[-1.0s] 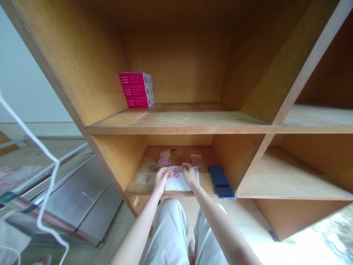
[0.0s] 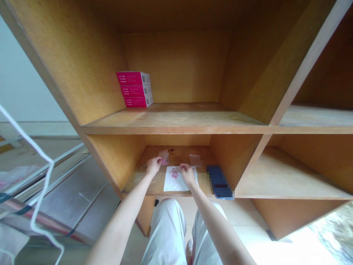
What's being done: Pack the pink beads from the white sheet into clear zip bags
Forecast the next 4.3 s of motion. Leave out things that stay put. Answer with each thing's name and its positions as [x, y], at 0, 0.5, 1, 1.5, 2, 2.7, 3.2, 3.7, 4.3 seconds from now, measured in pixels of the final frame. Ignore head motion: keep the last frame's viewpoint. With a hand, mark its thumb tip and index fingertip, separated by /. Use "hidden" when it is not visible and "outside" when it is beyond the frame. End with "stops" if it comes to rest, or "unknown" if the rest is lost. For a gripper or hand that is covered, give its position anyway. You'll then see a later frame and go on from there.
clear zip bag with pink beads: [163, 159] [163, 158] [163, 158] [165, 158] [165, 157] [163, 169] stops
left hand: [162, 160]/[163, 159] [159, 158]/[161, 158] [161, 159]/[162, 159] [165, 158]/[164, 159] [160, 155]/[162, 154] [157, 166]/[156, 166] [157, 168]/[157, 169] [160, 171]/[157, 170] [164, 171]/[165, 172]
right hand: [183, 168]/[180, 165] [183, 169]/[180, 165] [184, 169]/[181, 166] [184, 168]/[181, 166] [184, 168]/[181, 165] [184, 169]/[180, 166] [181, 168]/[178, 165] [172, 170]/[169, 170] [167, 172]/[164, 176]

